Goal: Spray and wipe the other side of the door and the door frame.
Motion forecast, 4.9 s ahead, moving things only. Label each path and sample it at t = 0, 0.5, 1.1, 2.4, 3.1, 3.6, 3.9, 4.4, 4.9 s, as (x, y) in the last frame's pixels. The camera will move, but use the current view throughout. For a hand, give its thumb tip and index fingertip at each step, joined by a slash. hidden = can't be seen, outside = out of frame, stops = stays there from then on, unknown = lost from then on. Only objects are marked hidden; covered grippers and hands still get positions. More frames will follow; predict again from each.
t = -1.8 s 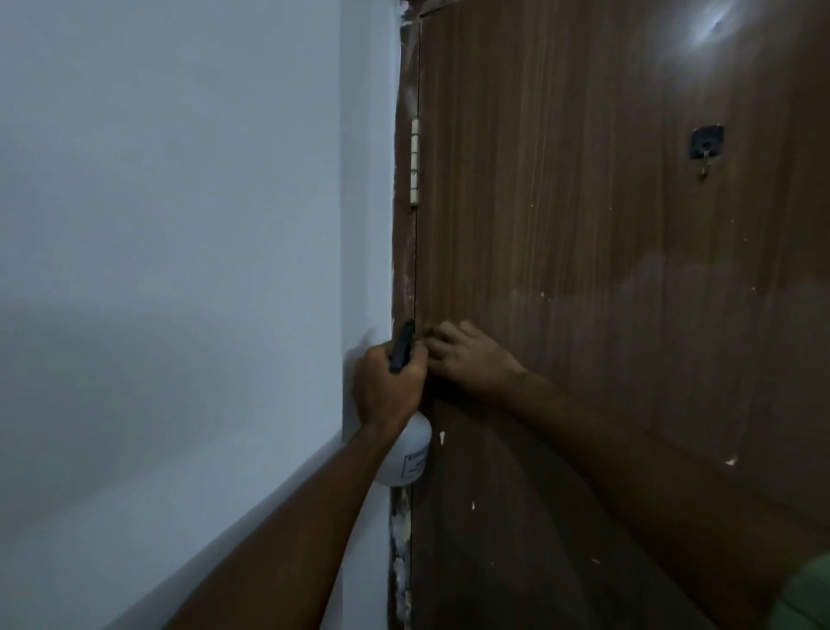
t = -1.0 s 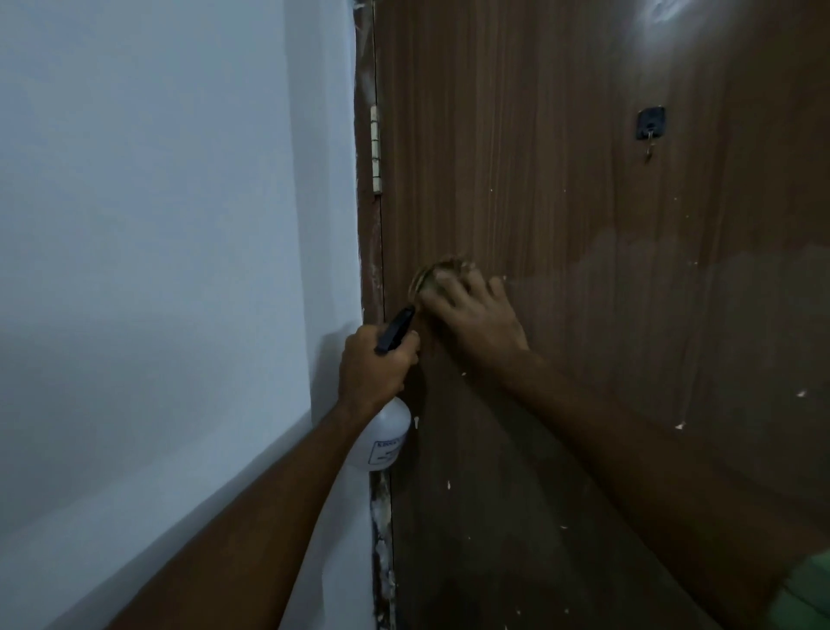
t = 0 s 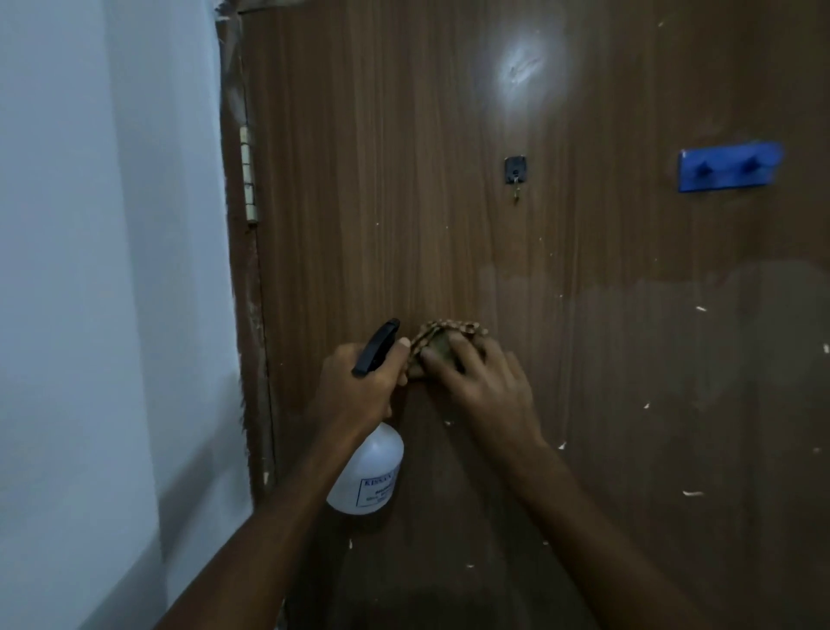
white spray bottle with black trigger: (372, 442) (428, 421) (500, 405) (620, 402) (712, 411) (782, 407) (826, 406) outside outside
checked brown cloth: (442, 346) (500, 329) (575, 244) (729, 235) (790, 353) outside outside outside outside
left hand: (401, 339)/(403, 374) (460, 325)/(463, 356) (530, 307)/(532, 336) (661, 305)/(665, 336) (751, 309)/(760, 341) (819, 304)/outside outside outside outside
right hand: (446, 377)/(436, 344) (500, 363)/(491, 328) (598, 281)/(572, 242) (760, 277)/(722, 234) (810, 394)/(772, 356) outside outside outside outside

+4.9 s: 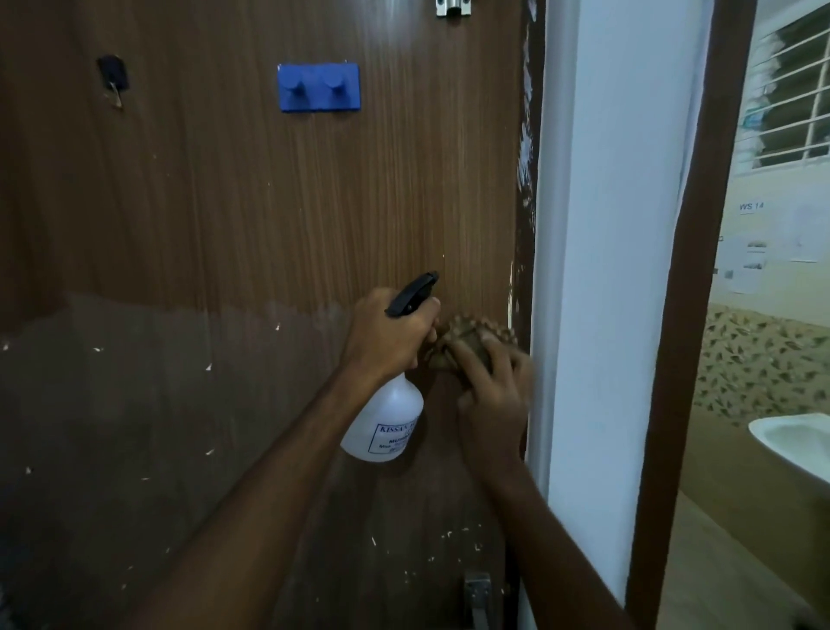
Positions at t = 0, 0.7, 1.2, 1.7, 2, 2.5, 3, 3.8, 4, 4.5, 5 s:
white spray bottle with black trigger: (392, 394) (365, 435) (342, 438) (303, 440) (266, 447) (221, 450) (162, 458) (89, 456) (71, 463) (21, 471) outside
checked brown cloth: (469, 343) (463, 286) (422, 305) (384, 338) (353, 261) (322, 265) (283, 277) (201, 278) (166, 364) (137, 368) (79, 346)
left hand: (432, 301)/(433, 331) (404, 345)/(403, 374) (376, 347)/(374, 375) (343, 346)/(340, 376) (312, 352)/(298, 387) (266, 354)/(253, 389) (222, 366)/(189, 402) (139, 362)/(128, 397) (126, 365)/(113, 399) (77, 373)/(67, 404) (13, 384)/(17, 416)
right hand: (480, 372)/(461, 340) (470, 326)/(454, 286) (438, 335)/(436, 292) (386, 362)/(383, 323) (374, 299)/(364, 253) (345, 301)/(329, 256) (305, 322)/(287, 273) (224, 325)/(208, 274) (162, 393)/(153, 357) (137, 406)/(115, 367) (94, 380)/(71, 339)

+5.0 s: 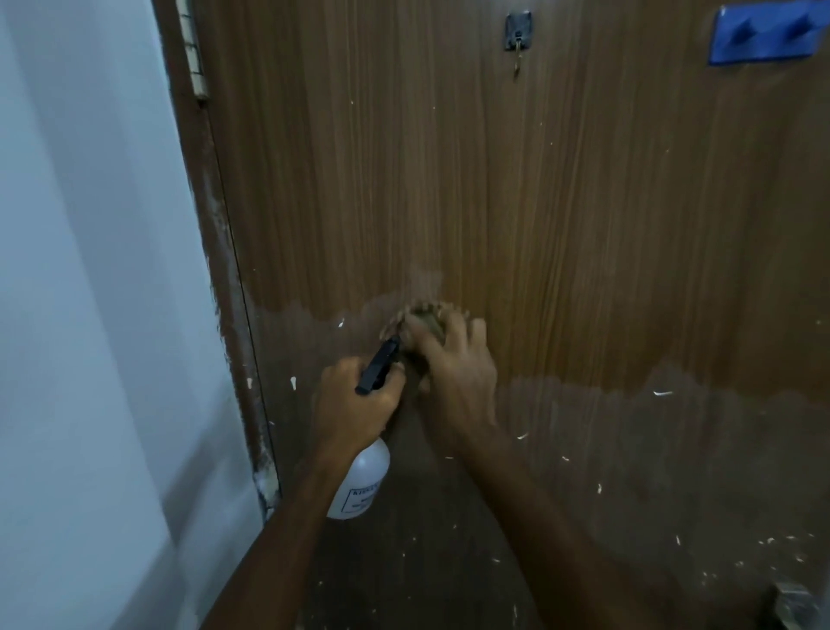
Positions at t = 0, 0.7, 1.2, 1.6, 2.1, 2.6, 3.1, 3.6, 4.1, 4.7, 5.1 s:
white spray bottle with black trigger: (368, 456) (313, 471) (264, 467) (248, 460) (237, 460) (245, 472) (258, 545) (253, 531) (254, 521) (284, 511) (322, 493)
checked brown cloth: (421, 326) (394, 254) (323, 284) (292, 293) (259, 296) (258, 325) (269, 317) (286, 403) (288, 396) (352, 373) (384, 354)
left hand: (402, 363)/(386, 394) (344, 377)/(334, 408) (290, 368)/(288, 394) (255, 363)/(264, 387) (239, 356)/(253, 380) (234, 372)/(249, 399) (276, 439)/(269, 469) (257, 428)/(267, 456) (260, 418)/(268, 444) (297, 414)/(305, 435) (343, 401)/(346, 427)
right hand: (432, 360)/(419, 319) (422, 290)/(403, 246) (347, 319)/(331, 281) (311, 336)/(296, 293) (270, 316)/(267, 294) (268, 348)/(260, 324) (304, 354)/(280, 317) (288, 431)/(281, 405) (296, 420)/(285, 394) (370, 393)/(362, 366) (409, 377)/(391, 346)

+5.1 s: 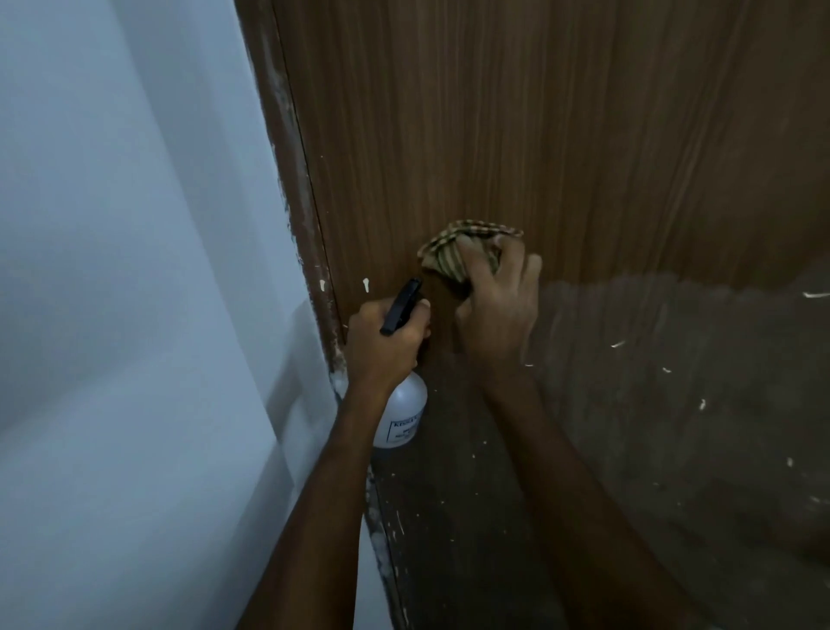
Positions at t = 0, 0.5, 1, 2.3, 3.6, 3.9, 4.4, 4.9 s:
white spray bottle with black trigger: (403, 390) (449, 388) (503, 391) (644, 407) (798, 408) (828, 414) outside outside
checked brown cloth: (464, 251) (512, 277) (574, 299) (729, 246) outside outside outside outside
left hand: (422, 300)/(425, 327) (465, 298)/(469, 326) (524, 299)/(529, 329) (662, 311)/(668, 343) (828, 299)/(823, 338) outside outside outside
right hand: (493, 276)/(472, 242) (524, 302)/(515, 270) (585, 321)/(578, 291) (760, 284)/(740, 241) outside outside outside outside

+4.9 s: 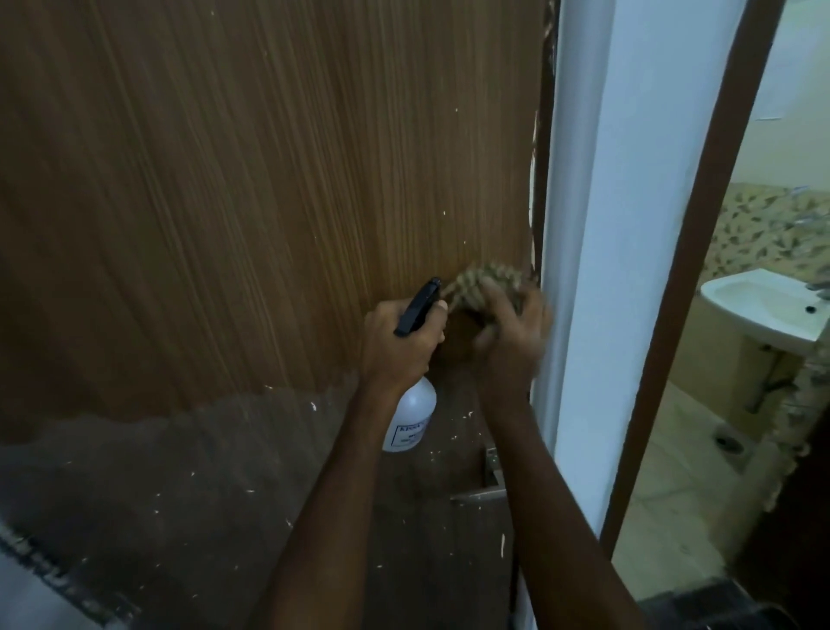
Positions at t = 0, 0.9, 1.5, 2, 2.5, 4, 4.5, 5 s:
white spray bottle with black trigger: (414, 394) (459, 417) (425, 475) (434, 480) (419, 492) (332, 489) (264, 504) (220, 517)
checked brown cloth: (484, 290) (508, 336) (507, 330) (464, 355) (479, 387) (381, 420) (340, 415) (295, 411)
left hand: (438, 303)/(438, 337) (478, 333)/(473, 364) (470, 425)/(461, 447) (442, 405)/(434, 441) (440, 412)/(430, 444) (344, 412)/(337, 443) (290, 429)/(274, 464) (249, 440)/(232, 475)
right hand: (497, 316)/(488, 279) (504, 357)/(505, 330) (505, 358)/(513, 324) (464, 374)/(466, 349) (479, 405)/(483, 385) (364, 449)/(366, 417) (335, 438)/(323, 415) (303, 425)/(289, 405)

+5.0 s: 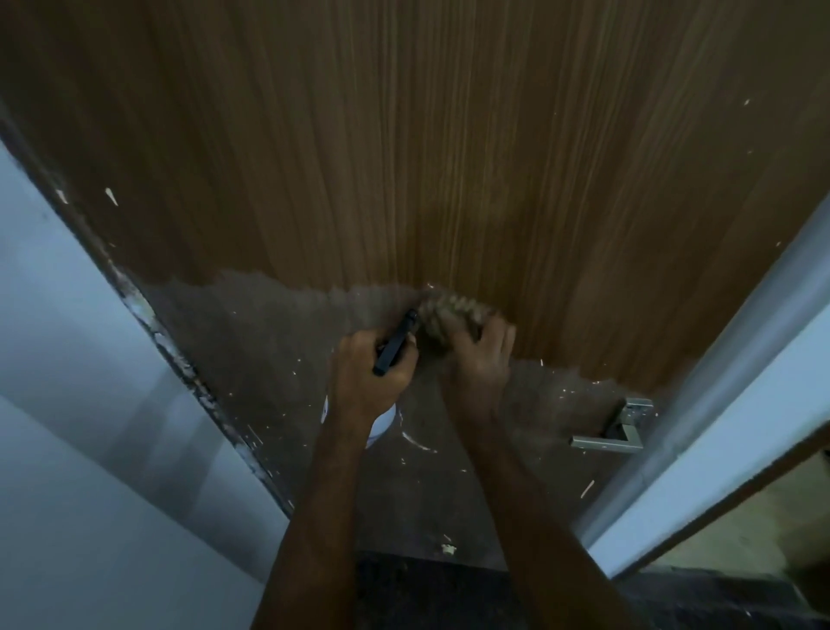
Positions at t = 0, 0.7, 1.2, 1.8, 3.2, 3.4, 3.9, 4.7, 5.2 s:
white spray bottle with black trigger: (375, 401) (317, 403) (262, 407) (218, 417) (154, 406) (146, 409) (130, 408) (130, 408) (170, 441)
checked brown cloth: (451, 318) (386, 302) (342, 327) (298, 320) (220, 322) (172, 277) (149, 280) (128, 277) (165, 306)
left hand: (406, 337)/(387, 366) (357, 343)/(338, 368) (307, 351)/(285, 373) (269, 360)/(236, 386) (172, 336)/(179, 341) (158, 340)/(160, 353) (128, 336)/(129, 362) (116, 340)/(123, 363) (186, 378)/(179, 396)
right hand: (457, 334)/(446, 311) (395, 318)/(384, 294) (339, 342)/(339, 319) (301, 346)/(294, 316) (215, 352)/(201, 329) (171, 305)/(180, 275) (153, 301)/(154, 276) (139, 295)/(136, 269) (188, 325)/(177, 299)

